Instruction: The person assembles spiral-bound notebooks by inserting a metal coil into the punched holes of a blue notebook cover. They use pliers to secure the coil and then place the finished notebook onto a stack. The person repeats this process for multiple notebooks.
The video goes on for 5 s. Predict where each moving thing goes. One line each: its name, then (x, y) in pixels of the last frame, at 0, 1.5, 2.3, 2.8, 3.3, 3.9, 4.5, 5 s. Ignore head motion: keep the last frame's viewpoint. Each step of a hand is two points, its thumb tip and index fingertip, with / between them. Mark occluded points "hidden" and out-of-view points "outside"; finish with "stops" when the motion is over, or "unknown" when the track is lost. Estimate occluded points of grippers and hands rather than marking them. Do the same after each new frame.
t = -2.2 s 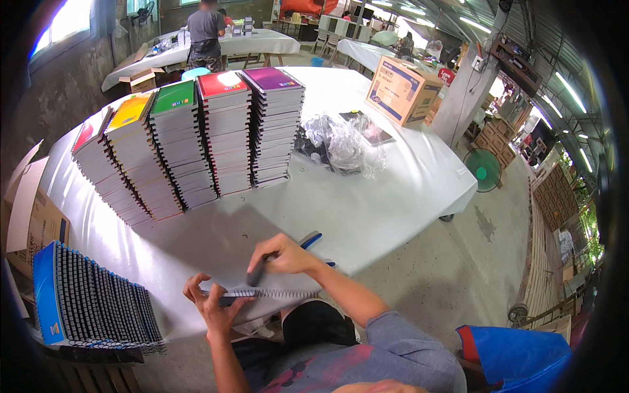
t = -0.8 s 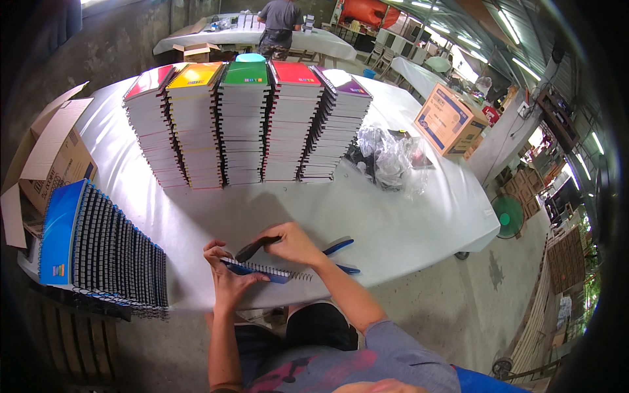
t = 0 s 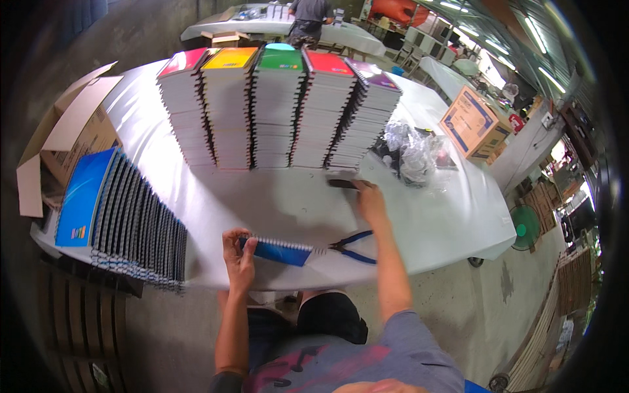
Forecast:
blue spiral notebook: (277, 253) (252, 230) (261, 245) (268, 289) (97, 192) (84, 202) (85, 201) (101, 183)
black rubber pad: (343, 184) (350, 195) stops
blue-handled pliers: (352, 248) (279, 281) (336, 249) stops
left hand: (252, 239)/(241, 232) (257, 254)/(247, 250) (229, 247)/(225, 242) (230, 308)/(227, 308) (44, 305)/(19, 267) (56, 243)/(58, 205) (56, 264)/(50, 226) (167, 280)/(142, 263)
right hand: (351, 197)/(346, 180) (287, 276)/(272, 263) (343, 212)/(342, 191) (336, 247)/(333, 182) (91, 170)/(108, 78) (85, 172)/(119, 141) (118, 141)/(129, 127) (190, 236)/(176, 205)

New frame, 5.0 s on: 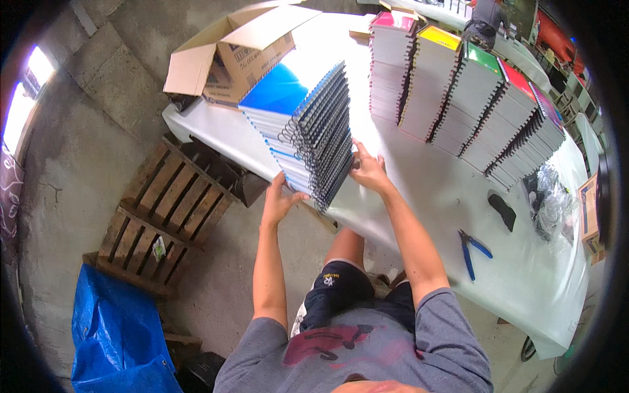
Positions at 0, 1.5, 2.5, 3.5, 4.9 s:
blue spiral notebook: (288, 87) (282, 101) stops
blue-handled pliers: (470, 251) (454, 245) (343, 234) (345, 235) (351, 232)
stack of blue spiral notebooks: (310, 136) (323, 160) stops
bunch of black coil offcuts: hidden hidden hidden (313, 229) (305, 241)
left hand: (306, 198)/(289, 173) (321, 227)/(312, 220) (315, 224)/(316, 224) (314, 230)/(312, 227) (292, 235)/(303, 229)
right hand: (351, 172)/(351, 139) (437, 251)/(448, 232) (350, 241)/(350, 229) (350, 242)/(350, 228) (350, 238)/(354, 218)

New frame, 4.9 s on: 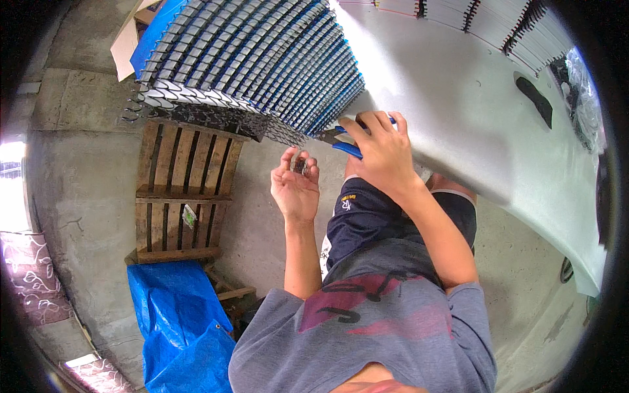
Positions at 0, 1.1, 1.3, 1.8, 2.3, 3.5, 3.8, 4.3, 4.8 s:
blue-handled pliers: (343, 140) (331, 139) (332, 140) (342, 137) (336, 137) stops
bunch of black coil offcuts: (299, 164) (290, 157) (290, 157) (305, 160) (286, 151) (283, 156) (285, 157) (290, 144) (276, 153)
left hand: (281, 162)/(293, 151) (299, 144)/(299, 145) (297, 145)/(298, 143) (285, 157)/(298, 145) (290, 142)/(291, 137) (293, 144)/(291, 136) (286, 149)/(287, 140) (277, 141)/(282, 134) (284, 137)/(279, 127)
right hand: (349, 148)/(346, 123) (339, 148)/(335, 125) (338, 146)/(334, 127) (347, 146)/(341, 119) (343, 148)/(336, 119) (339, 147)/(335, 124) (343, 147)/(336, 122) stops

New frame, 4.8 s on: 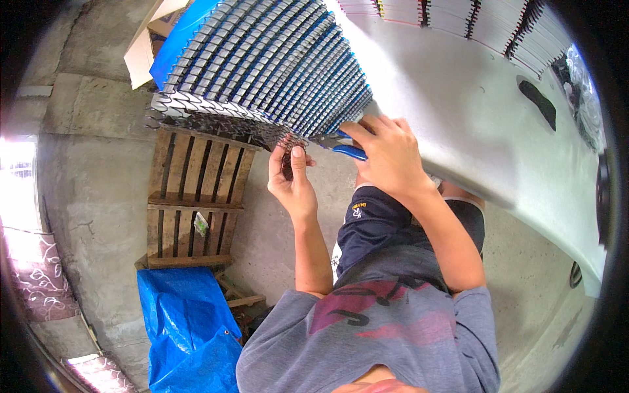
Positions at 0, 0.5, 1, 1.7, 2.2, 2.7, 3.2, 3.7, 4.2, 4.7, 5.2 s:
blue-handled pliers: (343, 144) (337, 145) (338, 137) (334, 140) (330, 135) (334, 136) (329, 132) (334, 132) hidden (564, 165) hidden
bunch of black coil offcuts: (288, 162) (289, 163) (296, 160) (279, 164) (278, 166) (280, 163) (277, 159) (276, 160) (452, 174) hidden hidden
left hand: (295, 147)/(291, 137) (295, 150)/(292, 139) (266, 164)/(287, 145) (286, 150)/(281, 147) (294, 149)/(282, 149) (286, 149)/(280, 150) (292, 141)/(278, 128) (280, 153)/(272, 143) (456, 173)/(457, 157) unknown
right hand: (354, 156)/(346, 128) (343, 154)/(336, 129) (347, 147)/(340, 116) (348, 154)/(340, 126) (343, 146)/(334, 118) (348, 149)/(336, 120) (343, 142)/(331, 110) (349, 147)/(337, 115) unknown

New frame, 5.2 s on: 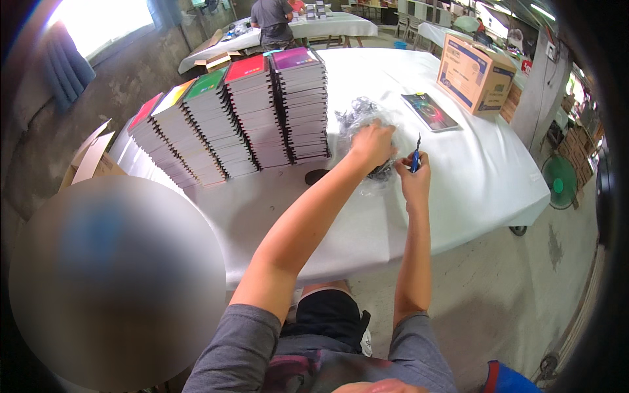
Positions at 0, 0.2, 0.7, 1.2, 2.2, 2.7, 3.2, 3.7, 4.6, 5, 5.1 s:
blue-handled pliers: (416, 157) (432, 163) (404, 205) (200, 278) (175, 280) (176, 281) (172, 279) stops
left hand: (389, 147)/(389, 133) (393, 138)/(392, 123) (340, 334)/(361, 316) (160, 301)/(143, 294) (145, 288)/(143, 283) (147, 290)/(143, 284) (152, 291)/(146, 288) (151, 293)/(148, 291) (135, 297)/(141, 295) (135, 289)/(141, 288) (135, 289)/(140, 286)
right hand: (398, 162)/(412, 159) (414, 166)/(425, 161) (383, 217)/(391, 175) (211, 284)/(192, 263) (187, 285)/(170, 267) (192, 283)/(174, 270) (188, 283)/(165, 264) (184, 285)/(168, 272) (185, 285)/(161, 263) (182, 285)/(163, 268) (184, 285)/(165, 270)

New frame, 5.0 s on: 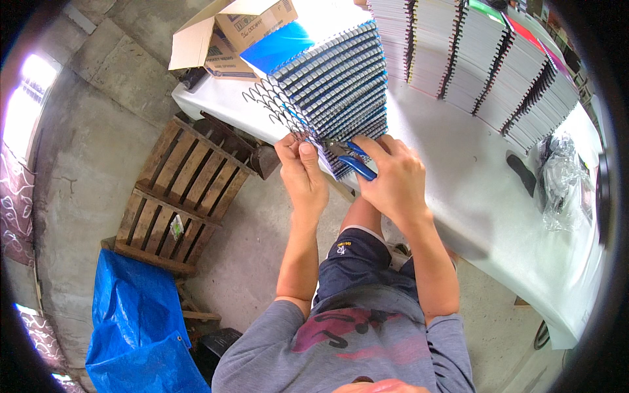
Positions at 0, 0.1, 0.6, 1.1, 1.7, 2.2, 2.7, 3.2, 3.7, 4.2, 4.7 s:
blue-handled pliers: (352, 156) (351, 156) (356, 149) (353, 151) (355, 143) (352, 148) (352, 139) (348, 144) (351, 135) (347, 138) (345, 134)
bunch of black coil offcuts: (292, 159) (293, 156) (298, 145) (297, 153) (287, 154) (297, 153) (289, 159) (286, 163) (281, 160) (281, 151) (282, 154)
left hand: (303, 142)/(304, 144) (303, 141)/(304, 140) (300, 141)/(301, 140) (285, 156)/(291, 151) (288, 141)/(296, 141) (309, 134)/(300, 133) (299, 137)/(291, 128) (291, 143)/(288, 139) (256, 135)/(280, 119) (292, 127)/(291, 118) (297, 130)/(293, 119)
right hand: (362, 171)/(357, 140) (363, 171)/(357, 142) (365, 165)/(363, 128) (363, 166)/(359, 136) (364, 162)/(363, 121) (361, 160)/(358, 131) (362, 154)/(360, 118) (356, 158)/(355, 128) (362, 154)/(359, 112) (359, 157)/(355, 121) (352, 152)/(349, 114)

